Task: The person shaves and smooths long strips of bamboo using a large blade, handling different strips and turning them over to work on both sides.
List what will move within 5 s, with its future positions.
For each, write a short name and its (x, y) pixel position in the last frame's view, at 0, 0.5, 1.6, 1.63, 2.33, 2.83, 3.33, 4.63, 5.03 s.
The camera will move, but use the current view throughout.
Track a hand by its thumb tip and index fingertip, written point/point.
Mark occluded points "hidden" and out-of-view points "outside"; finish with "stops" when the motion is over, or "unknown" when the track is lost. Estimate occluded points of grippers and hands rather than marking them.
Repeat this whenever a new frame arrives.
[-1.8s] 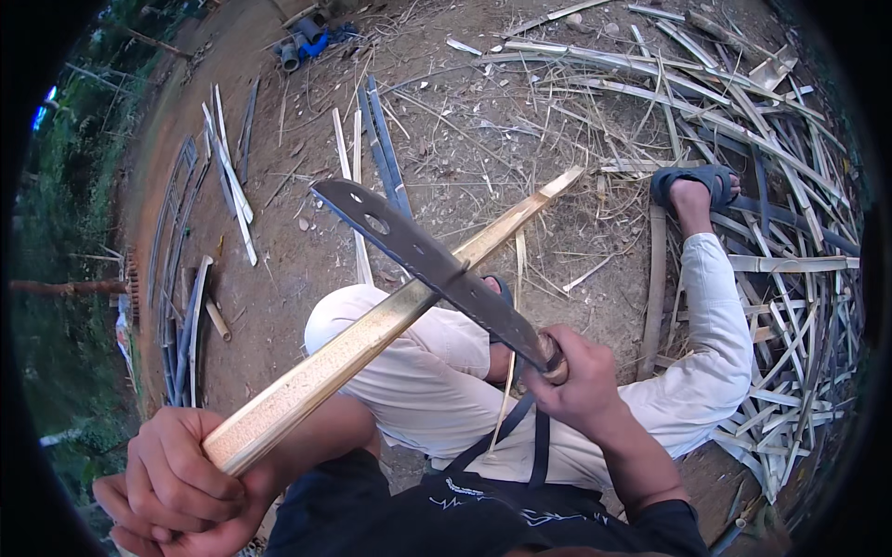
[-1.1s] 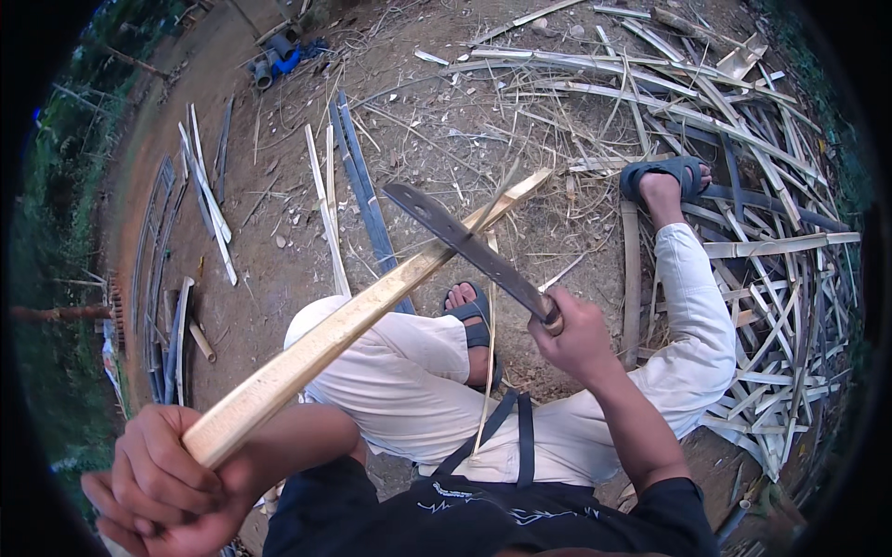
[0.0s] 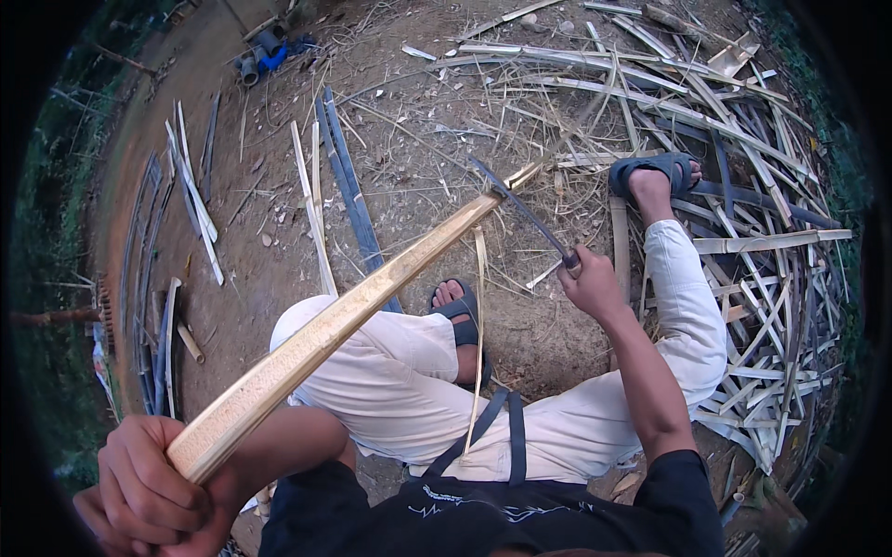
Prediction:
large machete with wooden handle: (530, 217) (525, 200) (553, 227) (553, 230) (554, 231) (568, 225) (440, 242) (549, 196) (561, 198)
long bamboo strip, pale inside and dark outside: (383, 283) (384, 272) (383, 245) (380, 247) (352, 260) (351, 272) (390, 282) (404, 261) (390, 259)
left hand: (130, 554)/(146, 537) (105, 519)/(106, 495) (81, 463)/(108, 471) (81, 464)/(109, 471) (80, 446)/(101, 451) (120, 542)/(104, 471) unknown
right hand: (556, 280)/(566, 269) (557, 253)/(566, 244) (552, 276)/(566, 261) (552, 278)/(566, 262) (544, 294)/(575, 270) (562, 276)/(580, 269) (499, 311)/(512, 287) (569, 240)/(576, 234) (571, 228)/(576, 225)

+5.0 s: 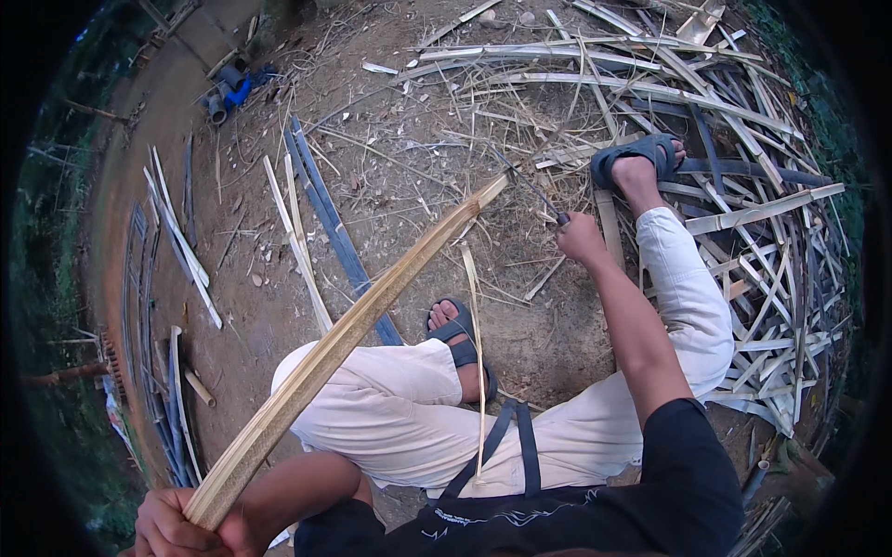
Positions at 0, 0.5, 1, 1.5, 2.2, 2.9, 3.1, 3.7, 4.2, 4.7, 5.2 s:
large machete with wooden handle: (544, 199) (528, 190) (528, 190) (542, 193) (452, 229) (473, 234) (531, 199) (439, 270) (469, 246) (560, 197) (567, 202)
long bamboo strip, pale inside and dark outside: (368, 309) (360, 322) (368, 304) (377, 273) (367, 284) (372, 298) (368, 286) (369, 291) (354, 280) (355, 275) (354, 270)
right hand: (559, 229)/(563, 225) (557, 237)/(562, 230) (557, 242)/(563, 231) (567, 240)/(573, 233) (517, 298)/(524, 291) (536, 289)/(543, 278) (555, 265)/(561, 258) (515, 302)/(524, 293) (532, 290)/(539, 283) (575, 249)/(581, 239) (576, 255)/(587, 250)

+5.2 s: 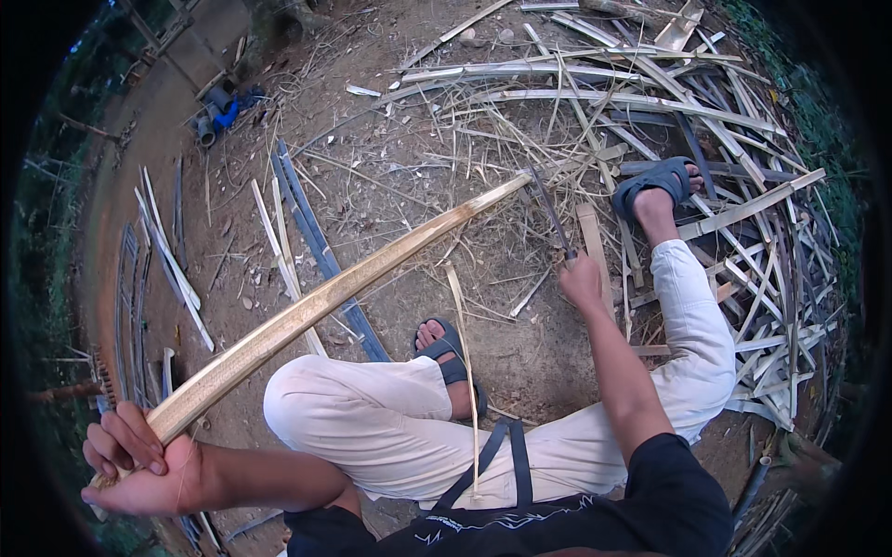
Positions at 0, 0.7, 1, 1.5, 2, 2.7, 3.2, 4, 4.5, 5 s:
large machete with wooden handle: (553, 217) (580, 288) (580, 288) (580, 288) (580, 271) (492, 324) (510, 272) (513, 271) (498, 302) (470, 376)
long bamboo strip, pale inside and dark outside: (339, 288) (230, 354) (381, 148) (505, 268) (503, 274) (498, 271) (493, 257) (495, 248) (491, 262) (489, 278)
right hand: (563, 270)/(574, 264) (527, 361)/(510, 372) (496, 335)/(492, 341) (493, 258)/(474, 268) (565, 319)/(587, 301) (559, 356)/(571, 336) (569, 294)/(577, 281) (572, 297)/(576, 281) (566, 310)/(566, 293) (545, 373)/(549, 357)

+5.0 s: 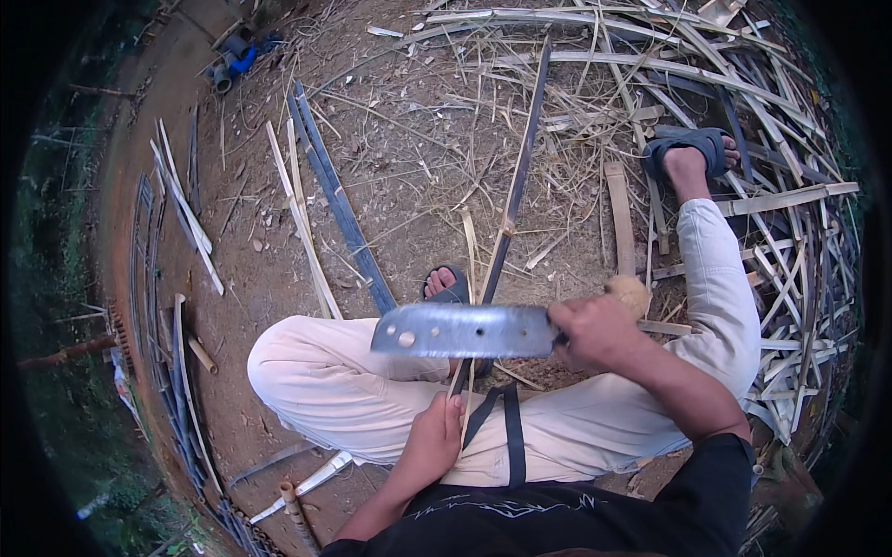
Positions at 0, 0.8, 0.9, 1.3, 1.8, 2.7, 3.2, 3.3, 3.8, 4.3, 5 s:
large machete with wooden handle: (477, 331) (481, 314) (502, 268) (508, 248) (574, 141) (551, 129) (587, 80) (569, 87) (527, 136) (575, 90) (524, 186)
long bamboo strip, pale inside and dark outside: (507, 226) (500, 252) (497, 242) (496, 265) (500, 259) (505, 250) (507, 246) (503, 248) (506, 252) (508, 256) (509, 265)
left hand: (457, 400)/(458, 416) (440, 437)/(439, 452) (433, 440)/(431, 453) (435, 452)/(430, 459) (435, 453)/(433, 460) (436, 464)/(437, 465) (440, 457)/(442, 466) (433, 452)/(437, 463) (440, 461)/(437, 460) stops
right hand: (559, 336)/(564, 320) (561, 315)/(564, 299) (577, 284)/(581, 269) (582, 270)/(589, 255) (621, 183)/(624, 177) (608, 153)/(612, 150) (617, 110)/(626, 111) (609, 116)/(616, 116) (591, 161)/(591, 157) (621, 120)/(622, 118) (595, 193)/(590, 183)

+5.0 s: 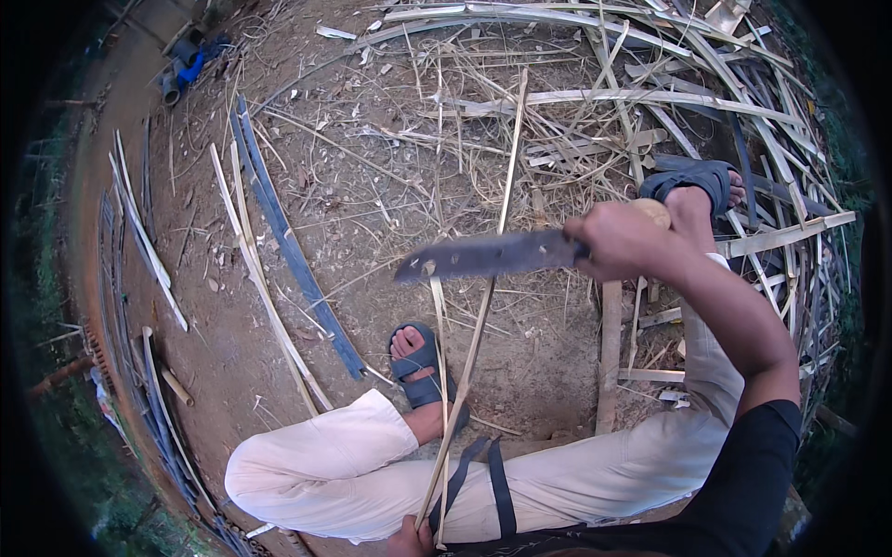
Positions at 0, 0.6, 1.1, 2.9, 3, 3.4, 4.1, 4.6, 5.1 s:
large machete with wooden handle: (502, 253) (497, 324) (533, 184) (551, 127) (550, 123) (541, 117) (521, 173) (498, 190) (512, 269)
long bamboo strip, pale inside and dark outside: (482, 313) (481, 304) (484, 312) (455, 305) (455, 305) (453, 309) (455, 307) (444, 326) (435, 340)
left hand: (425, 522)/(424, 522) (426, 515)/(420, 514) (424, 516)/(416, 519) (399, 515)/(389, 506) (399, 517)/(388, 507) (397, 517)/(385, 508) (396, 515)/(392, 515) (373, 512)/(354, 513) (464, 278)/(471, 306)
right hand: (586, 257)/(581, 241) (585, 299)/(581, 282) (605, 202)/(609, 198) (585, 168)/(590, 166) (582, 166)/(588, 164) (576, 160)/(583, 157) (588, 193)/(591, 188) (535, 241)/(546, 239) (558, 337)/(573, 322)

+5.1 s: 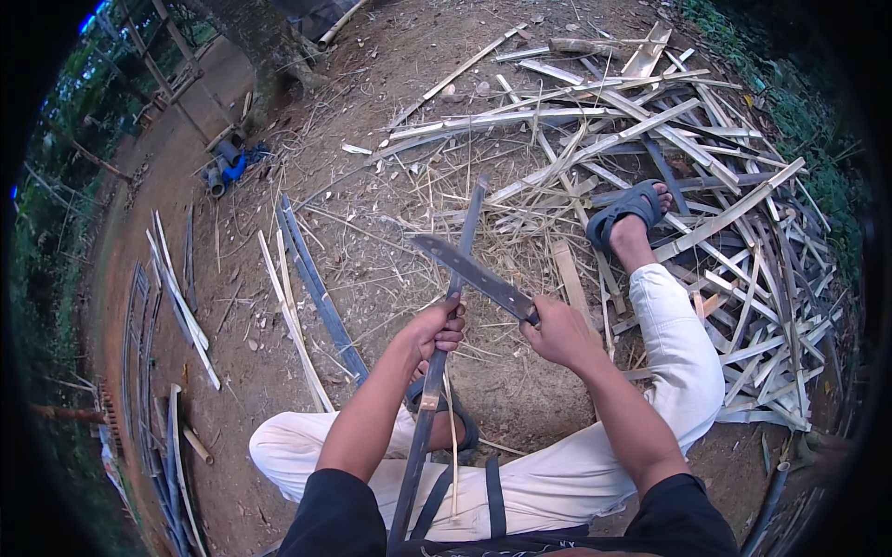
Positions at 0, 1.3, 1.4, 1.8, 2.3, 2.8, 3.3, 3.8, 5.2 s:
large machete with wooden handle: (482, 280) (530, 257) (482, 322) (491, 307) (492, 295) (523, 264) (521, 262) (488, 308) (497, 294)
long bamboo strip, pale inside and dark outside: (439, 355) (437, 343) (452, 362) (460, 386) (444, 379) (465, 381) (459, 383) (448, 386) (453, 379)
left hand: (453, 297)/(460, 315) (407, 443)/(424, 482) (415, 445)/(430, 485) (421, 471)/(432, 508) (419, 479)/(432, 510) (430, 482)/(440, 511) (427, 482)/(439, 514) (420, 470)/(435, 508) (427, 446)/(437, 485)
right hand: (525, 325)/(536, 315) (566, 306)/(576, 309) (558, 319)/(570, 320) (555, 316)/(564, 312) (547, 321)/(557, 319) (556, 308)/(566, 308) (552, 307)/(563, 306) (546, 318)/(557, 317) (547, 316)/(559, 315)

